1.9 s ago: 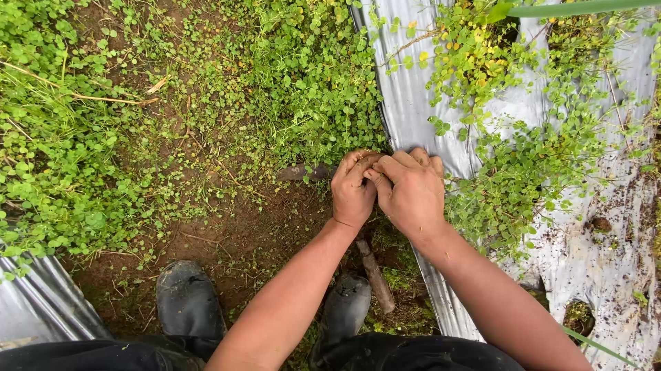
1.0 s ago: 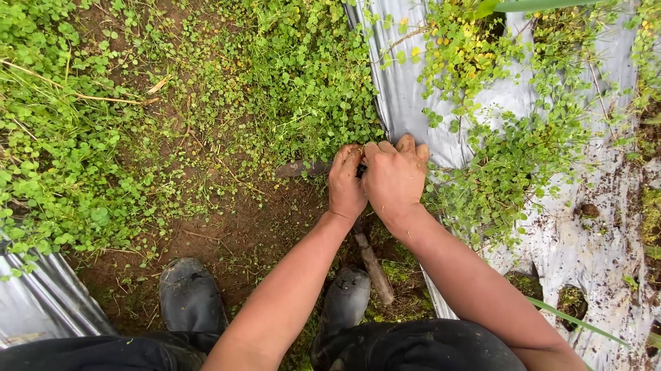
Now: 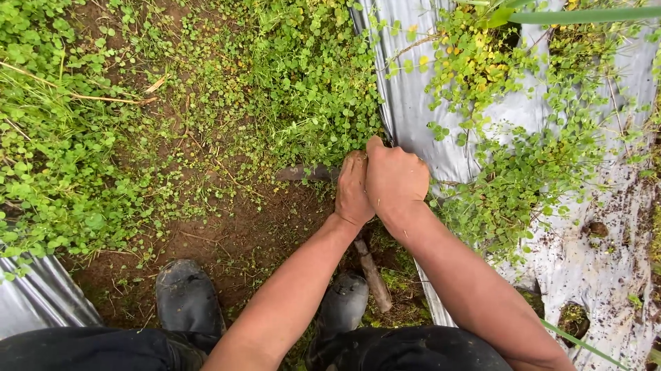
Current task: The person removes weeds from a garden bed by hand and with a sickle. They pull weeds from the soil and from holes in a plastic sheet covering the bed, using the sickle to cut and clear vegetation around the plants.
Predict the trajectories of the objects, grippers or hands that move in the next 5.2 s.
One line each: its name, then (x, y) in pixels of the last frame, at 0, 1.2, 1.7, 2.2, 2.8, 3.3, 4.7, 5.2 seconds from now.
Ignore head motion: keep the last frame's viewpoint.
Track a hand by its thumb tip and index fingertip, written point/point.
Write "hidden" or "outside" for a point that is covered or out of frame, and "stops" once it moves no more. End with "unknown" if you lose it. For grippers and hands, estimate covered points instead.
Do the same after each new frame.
left hand: (368, 165)/(375, 160) (388, 150)/(354, 120) (327, 130)/(327, 123) (380, 128)/(375, 124) (350, 126)/(355, 125) (378, 153)/(369, 136) (375, 155)/(363, 158) (320, 133)/(318, 137)
right hand: (382, 165)/(377, 162) (364, 226)/(365, 224) (402, 129)/(411, 143) (406, 117)/(405, 136) (402, 119)/(403, 137) (401, 120)/(402, 134) (402, 120)/(406, 132) (402, 123)/(407, 130)

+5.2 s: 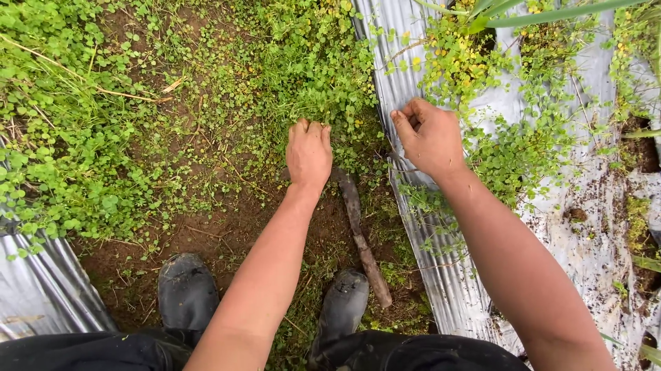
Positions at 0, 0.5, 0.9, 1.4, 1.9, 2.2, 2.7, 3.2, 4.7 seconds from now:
left hand: (324, 130)/(322, 135) (373, 145)/(365, 145) (295, 138)/(295, 139) (360, 156)/(359, 152) (359, 152)/(342, 141) (365, 164)/(353, 155) (335, 151)/(337, 144) (351, 150)/(329, 140) (336, 153)/(332, 157)
right hand: (400, 115)/(405, 122) (398, 116)/(403, 125) (398, 115)/(401, 125) (391, 117)/(401, 126) (390, 118)/(399, 127) (389, 121)/(399, 127) (392, 124)/(400, 128) (388, 123)/(399, 129) (386, 126)/(396, 129)

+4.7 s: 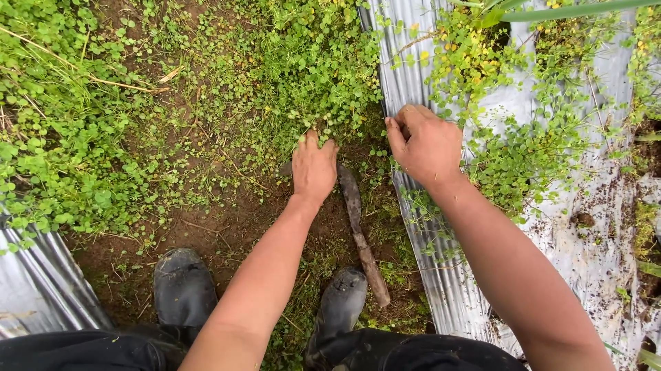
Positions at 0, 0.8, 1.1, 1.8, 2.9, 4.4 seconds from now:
left hand: (337, 149)/(333, 152) (339, 129)/(335, 131) (268, 126)/(262, 127) (297, 123)/(298, 128) (366, 98)/(345, 106) (314, 94)/(303, 84)

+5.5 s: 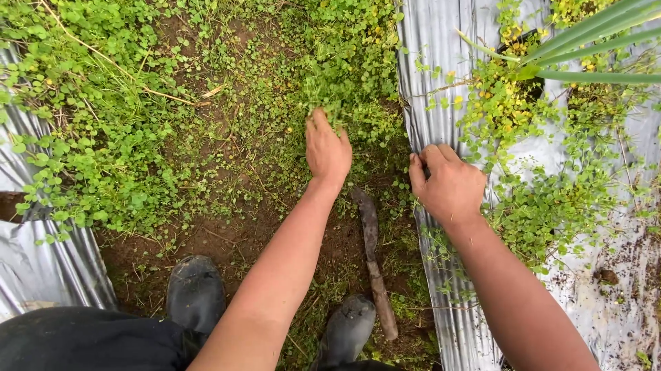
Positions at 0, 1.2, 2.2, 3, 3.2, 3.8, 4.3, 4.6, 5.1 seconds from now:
weed clump with soil on its roots: hidden (369, 109) (369, 112) (369, 126) (371, 128) (331, 96) hidden hidden hidden
left hand: (339, 130)/(323, 113) (389, 117)/(380, 118) (376, 122)/(367, 125) (378, 143)/(382, 157) (376, 151)/(381, 152) (326, 102)/(321, 99) (365, 146)/(357, 115) (363, 127)/(363, 115) (318, 126)/(300, 110)
right hand: (415, 158)/(424, 164) (414, 158)/(423, 163) (415, 160)/(424, 164) (380, 154)/(384, 137) (382, 162)/(385, 150) (413, 134)/(420, 121) (375, 142)/(365, 119) (402, 132)/(384, 107) (392, 146)/(369, 120)

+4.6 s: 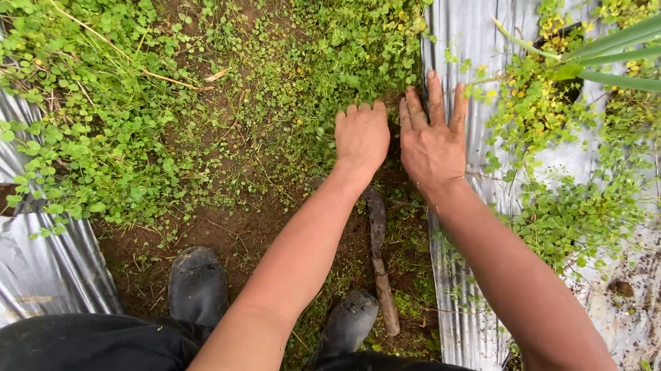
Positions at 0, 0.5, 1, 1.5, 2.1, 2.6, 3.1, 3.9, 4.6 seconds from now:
left hand: (378, 123)/(378, 109) (330, 119)/(312, 101) (360, 129)/(362, 137) (356, 123)/(341, 102) (363, 142)/(368, 133) (379, 148)/(367, 145) (380, 147)/(352, 137) (369, 162)/(359, 160) (360, 164)/(348, 151)
right hand: (421, 132)/(403, 103) (409, 146)/(386, 117) (399, 144)/(375, 117) (404, 139)/(384, 112) (406, 135)/(381, 108) (399, 137)/(381, 107) (394, 139)/(379, 109) (403, 143)/(382, 113) (375, 214)/(372, 188)

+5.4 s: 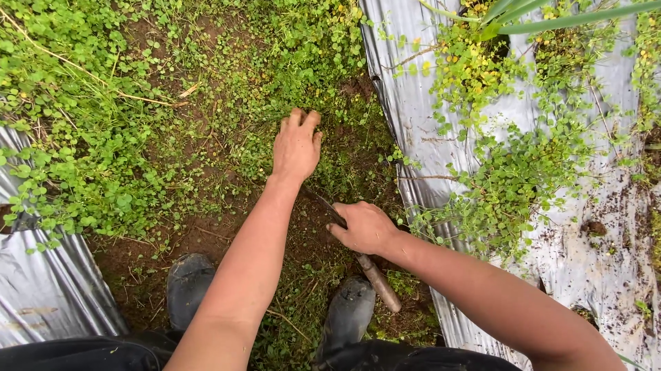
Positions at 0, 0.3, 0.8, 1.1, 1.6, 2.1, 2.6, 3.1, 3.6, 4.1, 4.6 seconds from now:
sickle with wooden handle: (342, 222) (375, 219) (388, 200) (389, 202) (388, 227) stops
left hand: (317, 133)/(318, 125) (324, 139)/(309, 128) (319, 177)/(317, 179) (340, 165)/(330, 164) (348, 180)/(327, 181) (325, 204)/(322, 204) (366, 192)/(339, 168) (331, 211)/(329, 211) (349, 195)/(342, 194) (335, 228)/(327, 225) (323, 182)/(317, 181)
right hand: (333, 227)/(343, 228) (378, 242)/(388, 254) (380, 220)/(397, 232) (378, 218)/(397, 231) (385, 206)/(406, 207) (374, 178)/(366, 166) (360, 187)/(364, 172) (374, 174)/(369, 170) stops

